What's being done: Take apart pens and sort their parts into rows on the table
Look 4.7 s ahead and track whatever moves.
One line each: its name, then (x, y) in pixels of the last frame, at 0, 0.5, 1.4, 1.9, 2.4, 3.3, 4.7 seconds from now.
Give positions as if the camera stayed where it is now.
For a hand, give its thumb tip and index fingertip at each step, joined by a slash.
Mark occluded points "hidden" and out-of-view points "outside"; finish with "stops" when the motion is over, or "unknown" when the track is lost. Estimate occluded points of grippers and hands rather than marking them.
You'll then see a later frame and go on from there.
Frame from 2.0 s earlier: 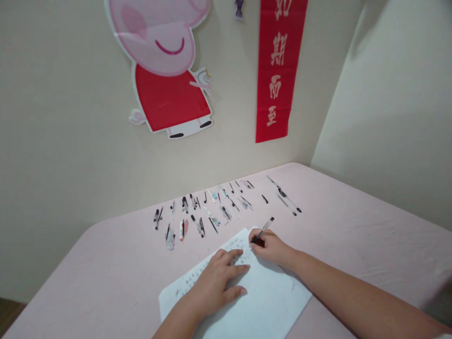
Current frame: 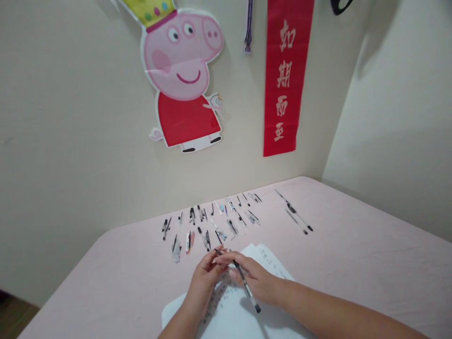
clear gel pen with black grip: (247, 286) (253, 280) (251, 257) (249, 254) (249, 256) (248, 257) (243, 250)
black pen cap: (218, 252) (217, 255) (227, 262) (232, 264) (233, 268) (235, 269) (228, 258)
left hand: (226, 262)/(223, 248) (223, 259)/(222, 253) (233, 267)/(232, 265) (234, 269)/(237, 267) (235, 270)/(240, 271) (235, 273)/(240, 272) (225, 257)/(226, 270)
right hand: (230, 273)/(218, 262) (233, 271)/(220, 257) (235, 262)/(236, 263) (244, 247)/(231, 252) (240, 250)/(225, 254) (240, 256)/(222, 261) (254, 246)/(251, 249)

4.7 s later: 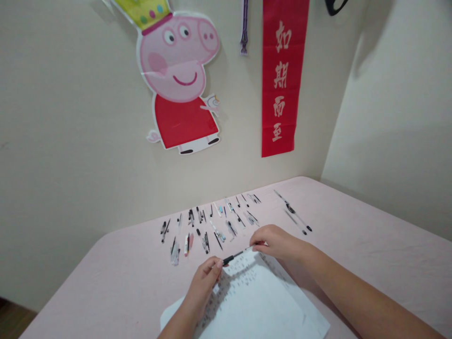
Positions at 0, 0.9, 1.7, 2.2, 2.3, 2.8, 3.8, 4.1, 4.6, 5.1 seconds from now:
clear gel pen with black grip: (242, 252) (272, 198) stops
black pen cap: (227, 261) (270, 194) stops
clear pen barrel: (249, 218) (249, 218) (249, 218) (246, 219) (245, 219) (236, 231) (210, 262) stops
left hand: (223, 260)/(224, 273) (236, 277)/(237, 279) (228, 266)/(233, 256) (225, 266)/(229, 252) (222, 267)/(228, 252) (225, 263)/(228, 256) (213, 252)/(220, 255) stops
right hand: (253, 248)/(250, 251) (279, 204)/(279, 204) (262, 209)/(261, 209) (247, 217)/(248, 216) (248, 217)/(249, 217) (238, 226)/(240, 231) (253, 219)/(246, 213) (251, 220)/(246, 215) (252, 222)/(247, 224) (250, 221)/(247, 223)

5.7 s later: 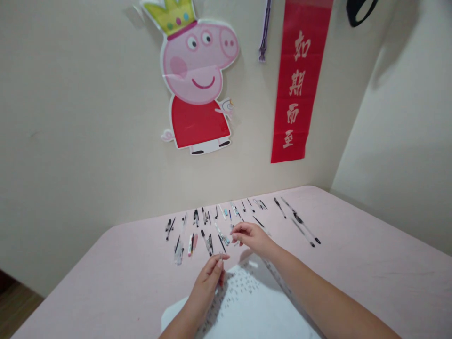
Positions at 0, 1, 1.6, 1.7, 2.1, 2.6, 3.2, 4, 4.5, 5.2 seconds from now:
small black pen plunger: hidden (259, 231) (259, 231) (258, 231) (257, 233) (237, 242) (228, 259) hidden hidden hidden
left hand: (222, 259)/(228, 259) (225, 262)/(231, 263) (223, 261)/(227, 259) (223, 260)/(227, 258) (224, 261)/(226, 258) (227, 263)/(229, 261) stops
right hand: (231, 236)/(232, 236) (227, 249)/(226, 251) (265, 228)/(261, 230) (265, 230)/(260, 232) (264, 232)/(261, 234) (243, 242)/(239, 243) (234, 258)/(230, 260) (233, 250)/(234, 251) (271, 227)/(268, 229) (271, 232)/(270, 231)

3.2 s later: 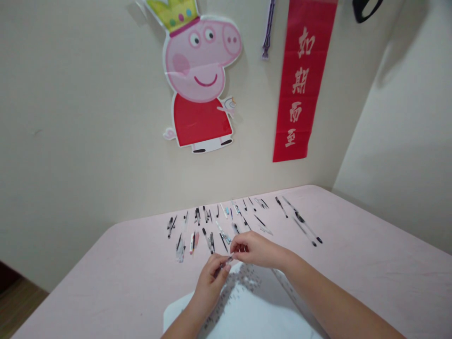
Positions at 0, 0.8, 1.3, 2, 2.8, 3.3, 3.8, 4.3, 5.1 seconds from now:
black ink refill: (260, 221) (260, 221) (260, 221) (263, 223) (243, 226) (235, 242) (229, 250) stops
right hand: (236, 256)/(232, 258) (235, 248)/(235, 249) (272, 225)/(269, 227) (273, 231)/(272, 230) (237, 241)/(237, 238) (229, 256)/(227, 258) (241, 245)/(235, 243) (265, 226)/(261, 228) (255, 225)/(250, 225)

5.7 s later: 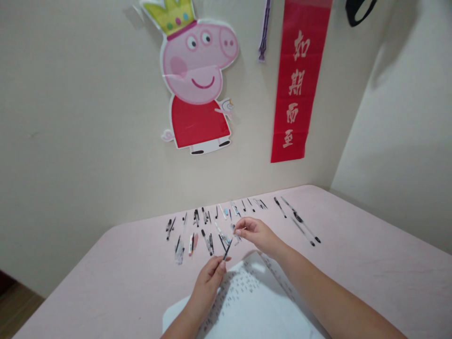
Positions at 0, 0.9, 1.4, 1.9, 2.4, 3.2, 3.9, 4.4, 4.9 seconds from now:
translucent grey pen grip section: hidden hidden hidden (264, 227) (251, 225) (236, 231) (229, 249) (230, 252) (232, 253)
right hand: (234, 233)/(236, 232) (230, 240)/(232, 239) (259, 212)/(254, 220) (271, 231)/(269, 230) (253, 226)/(252, 226) (240, 228)/(241, 226) (230, 246)/(231, 244) (233, 250)/(233, 248) (232, 244)/(241, 255)

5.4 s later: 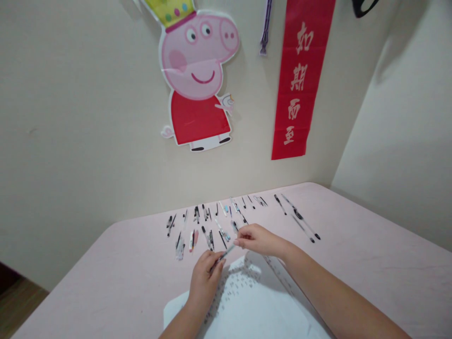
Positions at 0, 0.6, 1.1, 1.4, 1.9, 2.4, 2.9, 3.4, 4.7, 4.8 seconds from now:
clear pen barrel: (216, 263) (216, 264) (217, 262) (217, 262) (217, 263) (217, 262) (217, 261) (218, 265) (249, 291) (249, 291)
translucent grey pen grip section: (230, 249) (231, 248) (230, 248) (230, 247) (230, 250) (227, 245) (226, 247) (226, 247) (249, 264) (249, 264)
left hand: (223, 260)/(227, 256) (223, 260)/(227, 256) (223, 260)/(227, 257) (223, 260)/(227, 257) (223, 260)/(227, 257) (224, 260)/(228, 257) (223, 259)/(227, 258) (226, 263)/(227, 249) (254, 310)/(261, 289) (255, 310)/(261, 294)
right hand: (234, 245)/(240, 247) (237, 247)/(235, 246) (237, 246)/(236, 246) (236, 246)/(235, 246) (235, 245)/(241, 250) (232, 245)/(226, 239) (229, 241)/(224, 241) (230, 237)/(227, 238) (255, 265)/(241, 250) (255, 265)/(241, 251)

